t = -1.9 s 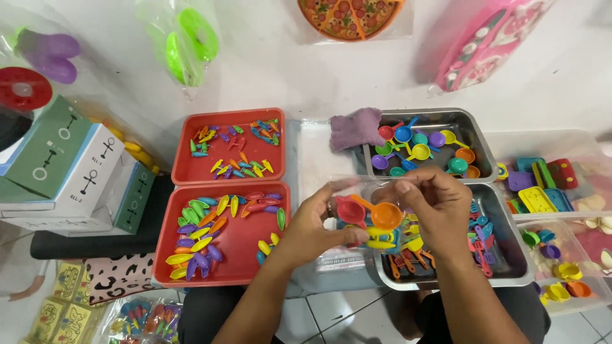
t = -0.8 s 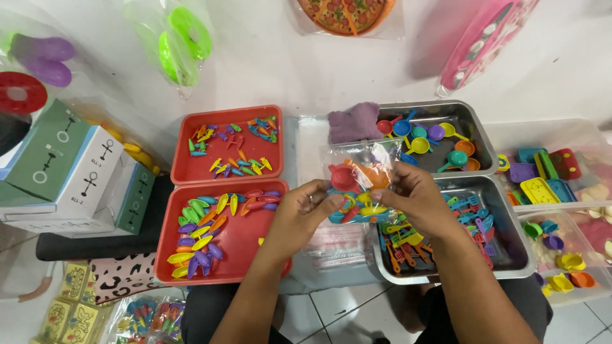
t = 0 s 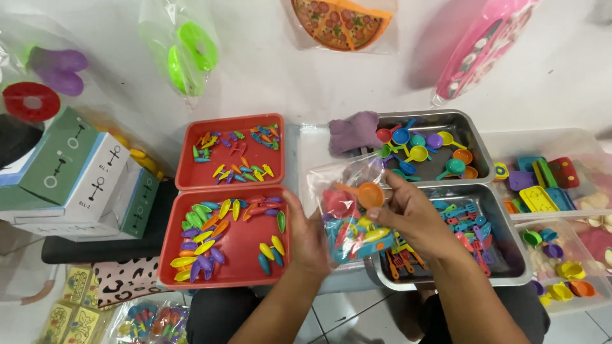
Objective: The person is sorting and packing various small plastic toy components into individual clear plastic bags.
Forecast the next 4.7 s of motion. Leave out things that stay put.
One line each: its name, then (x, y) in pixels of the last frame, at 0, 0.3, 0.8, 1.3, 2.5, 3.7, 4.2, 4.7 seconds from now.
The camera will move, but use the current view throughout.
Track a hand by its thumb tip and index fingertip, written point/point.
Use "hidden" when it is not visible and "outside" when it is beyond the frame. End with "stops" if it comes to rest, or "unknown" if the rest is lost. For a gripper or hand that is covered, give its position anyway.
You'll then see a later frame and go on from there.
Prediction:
clear bag of toy kitchen pieces: (352, 212) (343, 217) (337, 224) (337, 217) (329, 238) outside outside (204, 311)
left hand: (284, 197)/(346, 185) (280, 207)/(347, 198) (298, 219)/(350, 189) (342, 213)/(351, 177) (339, 266)/(336, 252) outside outside (220, 317)/(208, 315)
right hand: (375, 216)/(372, 176) (353, 220)/(386, 159) (314, 248)/(325, 188) (324, 251)/(339, 181) (386, 241)/(385, 199) unknown

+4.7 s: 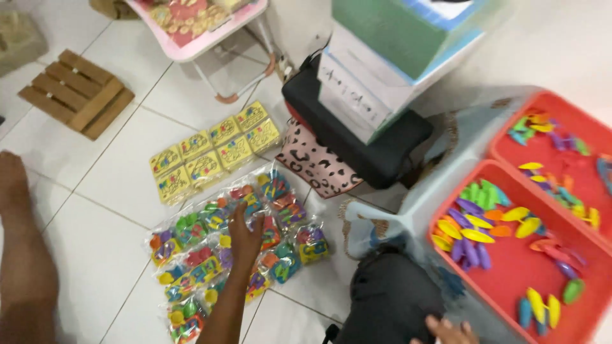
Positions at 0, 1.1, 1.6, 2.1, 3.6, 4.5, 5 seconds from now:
mauve wiping cloth: (610, 180) (610, 180) (610, 180) (610, 180) outside outside outside
left hand: (261, 217)/(245, 205) (477, 260)/(454, 229) unknown
right hand: (415, 339)/(432, 321) outside (560, 253)/(576, 245) outside outside outside outside

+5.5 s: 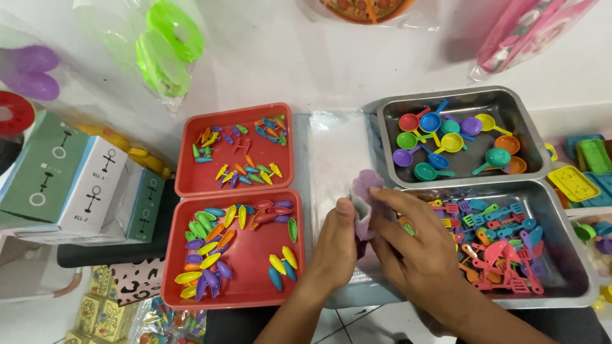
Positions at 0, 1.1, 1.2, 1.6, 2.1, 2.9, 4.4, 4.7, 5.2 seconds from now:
purple toy stove with orange burners: hidden (357, 222) (351, 208) (344, 207) (309, 208) (353, 223) (355, 234) (310, 201) (308, 198)
mauve wiping cloth: (366, 201) (374, 198) (378, 199) (364, 218) (345, 231) (382, 193) (374, 191) (342, 214) (356, 196)
left hand: (341, 202)/(367, 230) (350, 206)/(381, 207) (347, 211)/(369, 175) (319, 201)/(357, 165) (266, 208)/(309, 163) (320, 199)/(363, 162) (336, 191)/(365, 195) (282, 179)/(306, 175) (306, 212)/(359, 173)
right hand: (375, 234)/(374, 226) (374, 230)/(374, 214) (373, 227)/(377, 216) (364, 245)/(359, 235) (348, 257)/(343, 244) (379, 226)/(376, 212) (379, 236)/(361, 208) (352, 254)/(330, 231) (359, 241)/(346, 214)

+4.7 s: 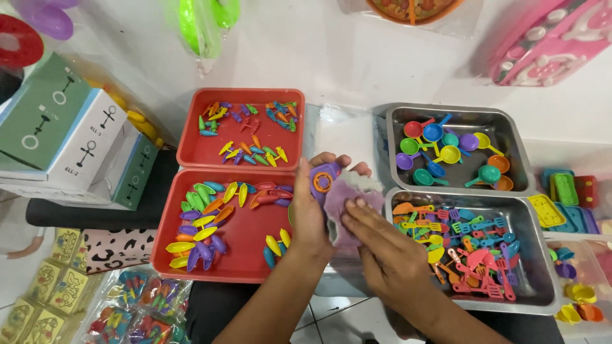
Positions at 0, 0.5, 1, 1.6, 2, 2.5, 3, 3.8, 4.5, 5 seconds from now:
purple toy stove with orange burners: (326, 186) (324, 184) (322, 181) (351, 201) (354, 206) (356, 211) (379, 188) (367, 191) (372, 191) (378, 194)
mauve wiping cloth: (352, 205) (367, 190) (342, 204) (367, 185) (371, 205) (415, 197) (413, 201) (390, 193) (387, 208) (392, 205)
left hand: (302, 161)/(327, 160) (328, 194)/(380, 167) (289, 160)/(323, 137) (322, 158)/(372, 152) (355, 179)/(376, 230) (347, 170)/(378, 157) (391, 205)/(346, 152) (350, 176)/(373, 152) (353, 176)/(376, 156) (367, 182)/(393, 158)
right hand: (363, 243)/(347, 218) (371, 231)/(365, 203) (344, 250)/(337, 233) (369, 223)/(363, 189) (374, 226)/(370, 209) (428, 197)/(426, 182) (384, 215)/(398, 199) (388, 218)/(375, 199) (387, 230)/(375, 212) (391, 223)/(381, 203)

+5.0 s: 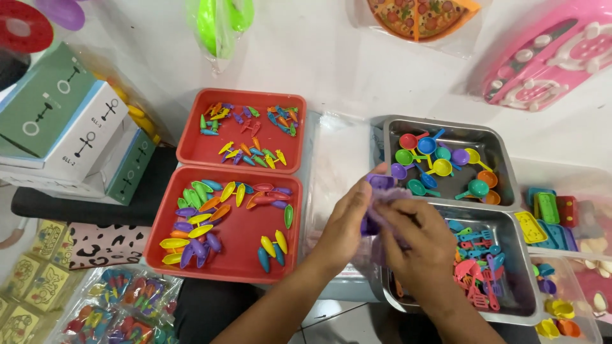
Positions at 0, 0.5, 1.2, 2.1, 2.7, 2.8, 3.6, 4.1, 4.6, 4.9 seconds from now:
purple toy stove with orange burners: (375, 199) (383, 208) (379, 216) (376, 206) (374, 211) (382, 215) (374, 202) (368, 199) (383, 193) (366, 198)
mauve wiping cloth: (387, 210) (385, 225) (398, 204) (394, 202) (394, 225) (402, 211) (392, 206) (382, 218) (372, 278) (380, 219)
left hand: (365, 187)/(390, 165) (368, 191)/(399, 177) (372, 193)/(401, 181) (367, 195)/(391, 179) (364, 195)/(391, 182) (373, 199)/(398, 188) (362, 187)/(391, 175) (351, 181)/(381, 167) (374, 208)/(389, 165) (346, 184)/(374, 162)
right hand: (385, 228)/(377, 208) (392, 221)/(384, 204) (395, 216)/(390, 197) (388, 226)/(384, 206) (398, 227)/(388, 207) (408, 215)/(402, 200) (386, 224)/(382, 207) (373, 235)/(368, 219) (373, 240)/(365, 220) (385, 233)/(375, 220)

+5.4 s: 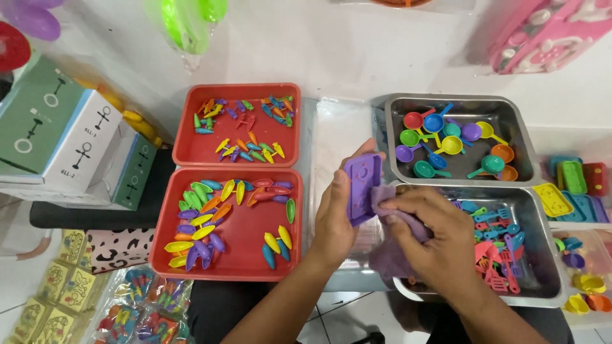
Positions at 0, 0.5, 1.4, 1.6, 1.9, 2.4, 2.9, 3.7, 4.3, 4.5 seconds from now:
purple toy stove with orange burners: (362, 187) (365, 185) (379, 192) (378, 206) (387, 216) (376, 193) (376, 188) (380, 185) (376, 198) (374, 196)
mauve wiping cloth: (392, 239) (377, 206) (384, 208) (399, 225) (404, 236) (388, 202) (386, 199) (398, 187) (396, 199) (393, 208)
left hand: (337, 173)/(370, 144) (340, 175)/(375, 149) (361, 178)/(396, 169) (362, 178)/(399, 168) (383, 191)/(412, 176) (356, 179)/(390, 162) (357, 179)/(395, 170) (364, 176)/(400, 163) (354, 176)/(391, 157) (355, 178)/(388, 156)
right hand: (390, 224)/(384, 207) (367, 237)/(361, 225) (374, 231)/(368, 217) (400, 215)/(400, 195) (401, 206)/(398, 192) (379, 233)/(367, 225) (374, 235)/(364, 222) (381, 227)/(374, 217) (391, 213)/(385, 196) (397, 202)/(390, 186)

